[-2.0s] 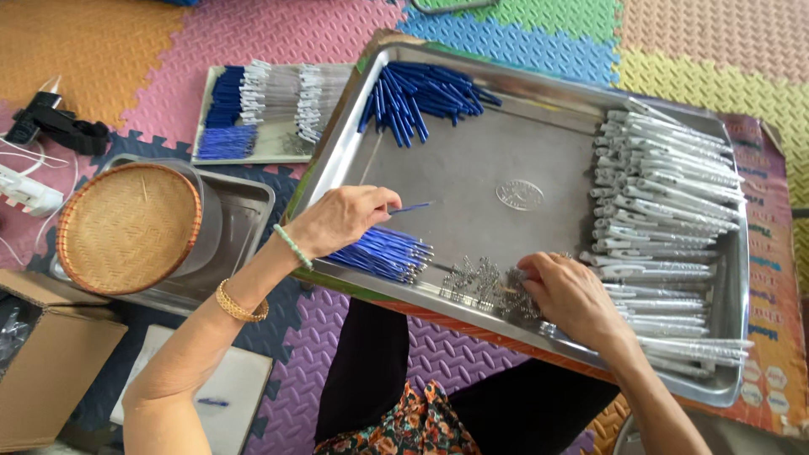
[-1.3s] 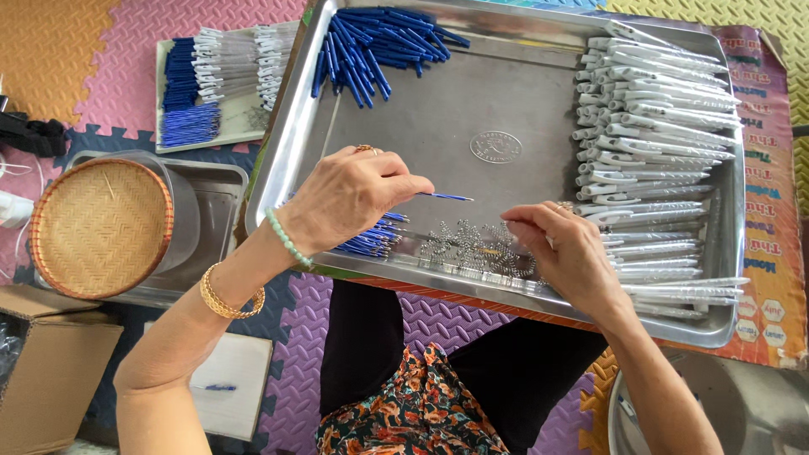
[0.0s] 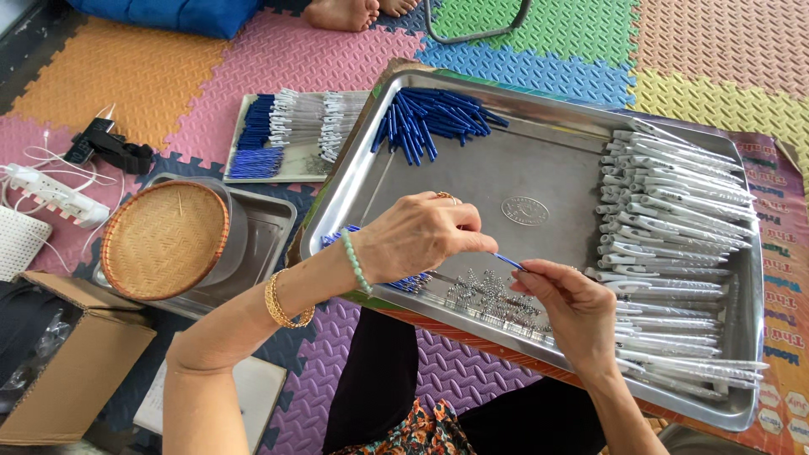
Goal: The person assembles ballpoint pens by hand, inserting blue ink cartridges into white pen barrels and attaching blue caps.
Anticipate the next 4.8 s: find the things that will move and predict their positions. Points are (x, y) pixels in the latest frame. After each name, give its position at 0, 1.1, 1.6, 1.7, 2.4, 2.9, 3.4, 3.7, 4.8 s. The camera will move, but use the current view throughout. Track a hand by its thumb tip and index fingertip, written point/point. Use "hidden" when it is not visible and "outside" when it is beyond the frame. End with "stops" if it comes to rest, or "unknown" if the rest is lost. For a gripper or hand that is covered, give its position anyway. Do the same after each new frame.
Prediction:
blue ink cartridge: (465, 240) (467, 238) (476, 245) (478, 248) (503, 252) (479, 220) (468, 208) (494, 204) (393, 204)
white pen barrel: hidden hidden hidden hidden hidden hidden (668, 350) (631, 304) (392, 182)
small metal spring: (526, 269) (523, 271) (525, 278) (519, 277) (540, 282) (512, 252) (511, 246) (543, 247) hidden
left hand: (463, 232)/(486, 247) (471, 237)/(472, 247) (476, 238)/(479, 254) (479, 242)/(481, 257) (529, 270)/(537, 264) (502, 237)/(514, 225) (497, 223)/(509, 210) (527, 223)/(540, 208) (400, 163)/(406, 130)
right hand: (524, 277)/(521, 264) (526, 282)/(524, 270) (527, 284)/(526, 272) (521, 286)/(520, 273) (541, 297)/(560, 291) (636, 359)/(630, 335) (637, 351)/(638, 336) (610, 295)/(614, 283) (459, 149)/(456, 153)

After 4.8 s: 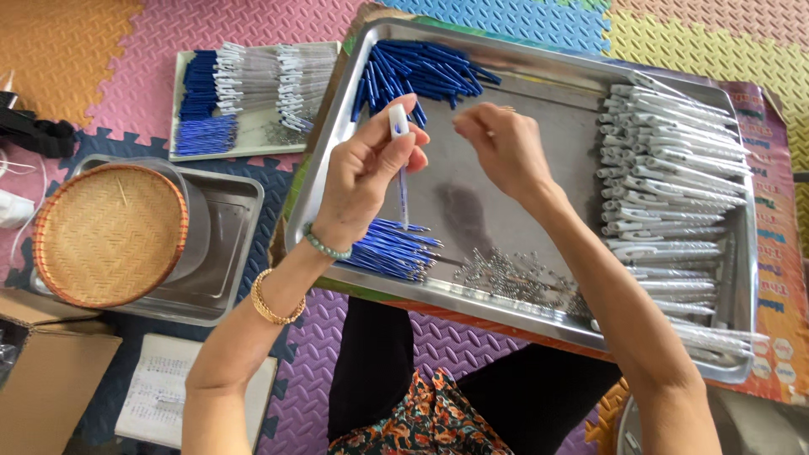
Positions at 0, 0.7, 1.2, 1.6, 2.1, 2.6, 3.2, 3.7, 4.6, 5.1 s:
white pen barrel: (401, 164) (402, 186) (467, 225) (481, 234) (486, 239) (495, 235) (510, 241) (531, 245) outside hidden
blue pen cap: hidden (482, 103) (555, 158) (564, 177) (560, 185) (542, 192) (557, 203) (586, 201) hidden hidden
left hand: (410, 142)/(412, 100) (412, 167)/(428, 136) (483, 211)/(507, 181) (500, 218)/(523, 200) (503, 222)/(530, 205) (503, 219)/(530, 196) (528, 222)/(552, 199) (547, 224)/(574, 205) (401, 137)/(416, 113) (390, 147)/(403, 142)
right hand: (463, 116)/(460, 120) (474, 108)/(480, 83) (564, 154)/(562, 141) (569, 178)/(558, 160) (561, 190)/(550, 177) (561, 192)/(559, 170) (563, 188)/(560, 184) (598, 221)/(593, 185) outside (804, 383)/outside

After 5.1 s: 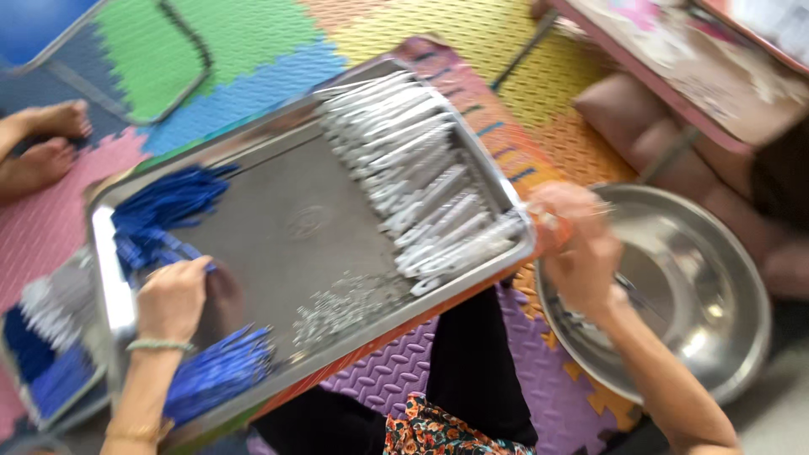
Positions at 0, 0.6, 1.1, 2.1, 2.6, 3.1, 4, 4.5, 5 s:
blue ink cartridge: hidden hidden hidden (212, 336) (257, 319) (214, 331) (83, 323) (93, 335) (129, 306)
blue pen cap: hidden (195, 257) (195, 257) (195, 257) (195, 257) (195, 257) (194, 248) (182, 267) (182, 267)
small metal spring: hidden hidden hidden hidden (321, 284) (291, 314) (154, 325) (163, 337) (191, 315)
left hand: (198, 274)/(208, 261) (231, 342)/(229, 333) (227, 337)/(228, 341) (220, 330)/(231, 316) (263, 318)/(277, 301) (260, 325)/(275, 313) (108, 319)/(110, 302) (123, 333)/(126, 317) (152, 311)/(157, 291)
right hand: (537, 231)/(540, 204) (370, 288)/(362, 281) (377, 286)/(373, 283) (375, 288)/(369, 281) (331, 290)/(326, 285) (301, 313)/(293, 309) (213, 247)/(209, 235) (365, 177)/(342, 161) (411, 156)/(404, 145)

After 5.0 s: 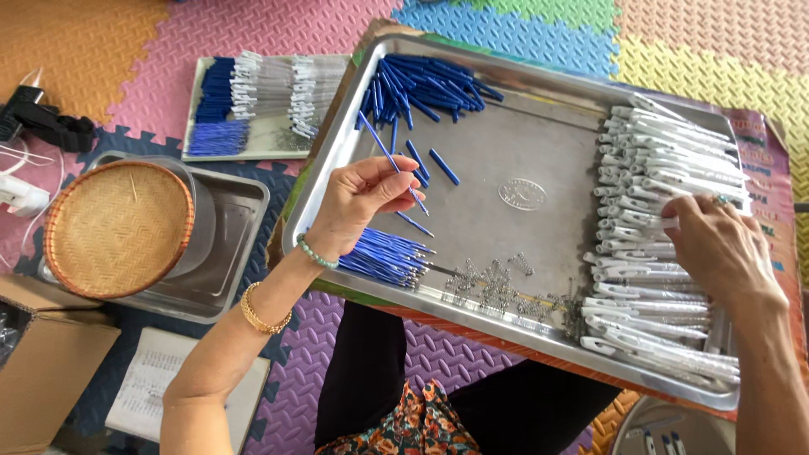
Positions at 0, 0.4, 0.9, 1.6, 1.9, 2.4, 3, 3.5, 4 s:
blue ink cartridge: (393, 163) (430, 148) (423, 155) (425, 150) (403, 137) (468, 142) (398, 219) hidden hidden
white pen barrel: (693, 202) (549, 241) (505, 244) (500, 245) (498, 244) (460, 210) (406, 181) (418, 207) (434, 218)
blue pen cap: (444, 167) hidden hidden hidden hidden hidden (445, 155) (504, 127) (496, 153)
small metal spring: (423, 209) (474, 200) (467, 200) (455, 200) (450, 201) hidden hidden hidden hidden
left hand: (407, 182)/(415, 168) (447, 167)/(455, 142) (443, 176)/(454, 150) (446, 179)/(458, 153) (432, 169)/(443, 143) (449, 191)/(456, 146) (414, 187)/(417, 148) (427, 211)/(445, 170) (441, 223)/(465, 183)
right hand: (674, 228)/(673, 212) (520, 231)/(519, 207) (476, 232)/(473, 212) (468, 233)/(468, 214) (469, 235)/(468, 214) (447, 201)/(459, 185) (448, 163)/(457, 155) (497, 136)/(503, 94) (490, 166)/(500, 124)

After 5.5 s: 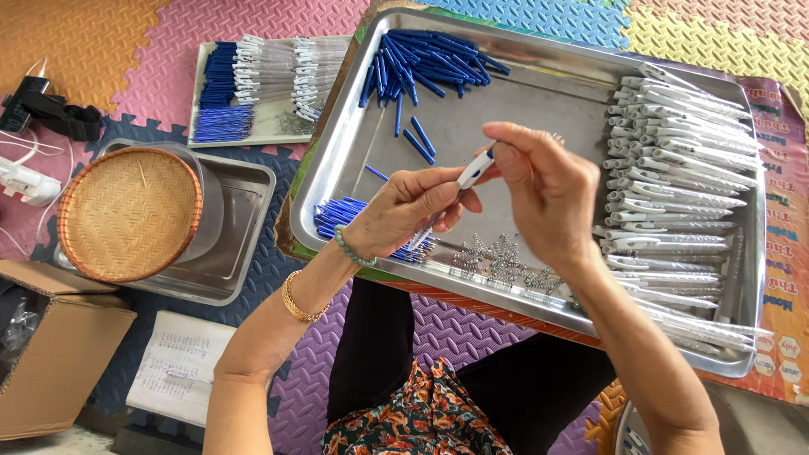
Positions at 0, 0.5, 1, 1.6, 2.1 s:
white pen barrel: (449, 198) (457, 204) (459, 205) (475, 214) (486, 216)
blue pen cap: (490, 153) (499, 163) (503, 166) (518, 175) (531, 182)
left hand: (449, 193)/(480, 173) (461, 194)/(487, 174) (462, 196)/(488, 179) (479, 202)/(506, 186) (491, 215)/(511, 191)
right hand: (503, 147)/(495, 129) (498, 149)/(493, 145) (505, 155)/(486, 152) (522, 170)/(511, 163) (535, 170)/(531, 166)

